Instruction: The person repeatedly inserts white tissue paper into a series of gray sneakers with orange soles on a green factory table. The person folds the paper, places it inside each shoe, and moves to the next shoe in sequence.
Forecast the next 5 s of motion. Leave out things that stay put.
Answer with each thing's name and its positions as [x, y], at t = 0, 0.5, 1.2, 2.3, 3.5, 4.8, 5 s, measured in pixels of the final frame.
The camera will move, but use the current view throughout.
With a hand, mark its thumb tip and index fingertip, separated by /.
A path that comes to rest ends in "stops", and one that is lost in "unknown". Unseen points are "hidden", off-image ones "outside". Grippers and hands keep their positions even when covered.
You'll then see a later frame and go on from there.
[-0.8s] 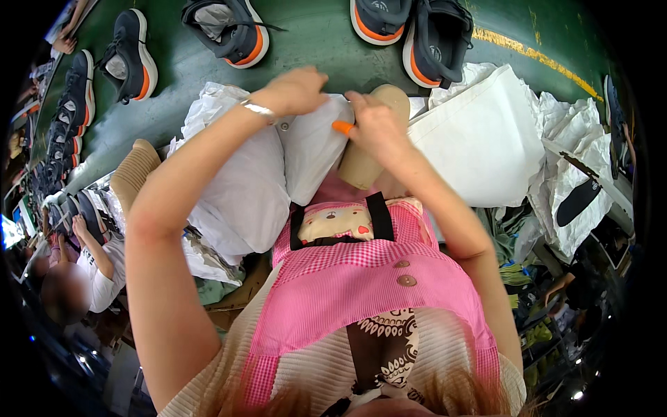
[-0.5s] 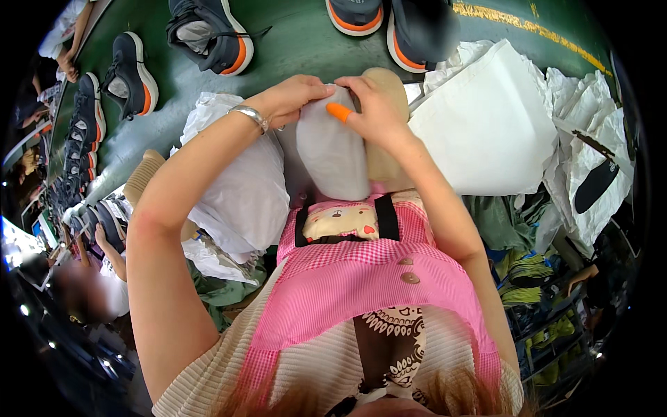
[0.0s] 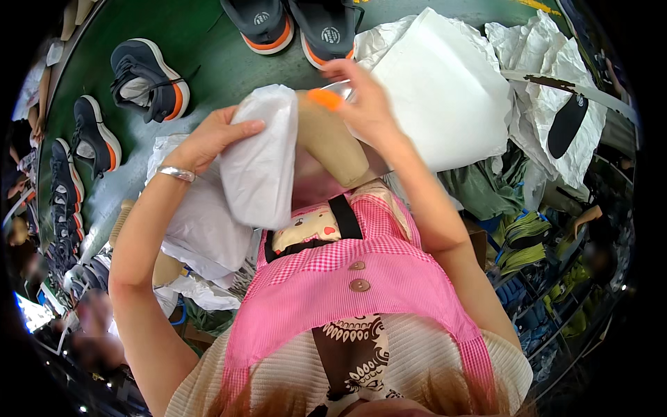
white tissue-covered shoe insert: [261, 156] [327, 162] [342, 64] hidden hidden hidden hidden
large white paper sheet: [438, 92] [433, 98] [461, 64] [319, 105] [318, 120] [328, 103] [320, 82]
left hand: [264, 120]/[266, 112] [306, 131]/[305, 120] [335, 61]/[327, 47] [248, 47]/[266, 23] [202, 51]/[219, 33] [200, 38]/[253, 4] [181, 41]/[220, 6]
right hand: [322, 94]/[335, 75] [389, 85]/[396, 80] [484, 43]/[472, 22] outside outside outside outside

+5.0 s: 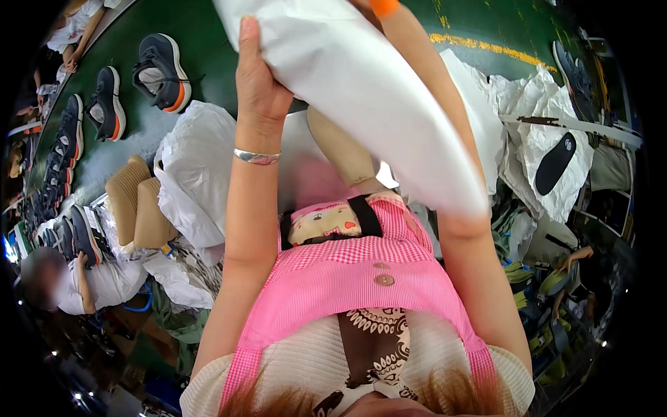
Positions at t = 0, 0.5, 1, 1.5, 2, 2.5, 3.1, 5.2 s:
large white paper sheet: [349, 78] [294, 19] [287, 0] [317, 30] [293, 30] [330, 19] [312, 25] [258, 34]
gray sneaker with orange sole: [241, 51] [241, 51] [241, 51] [241, 51] [241, 51] [241, 51] [241, 51] [244, 34]
left hand: [253, 10]/[287, 0] [209, 6]/outside outside [279, 12]/[296, 7] [259, 28]/[281, 18] [286, 19]/[267, 11] outside [240, 31]/[238, 32]
right hand: outside [381, 56]/[392, 19] [387, 27]/[356, 20] [396, 36]/[368, 25] [370, 48]/[368, 32] [345, 61]/[384, 31] [325, 72]/[355, 33] [262, 36]/[271, 20]

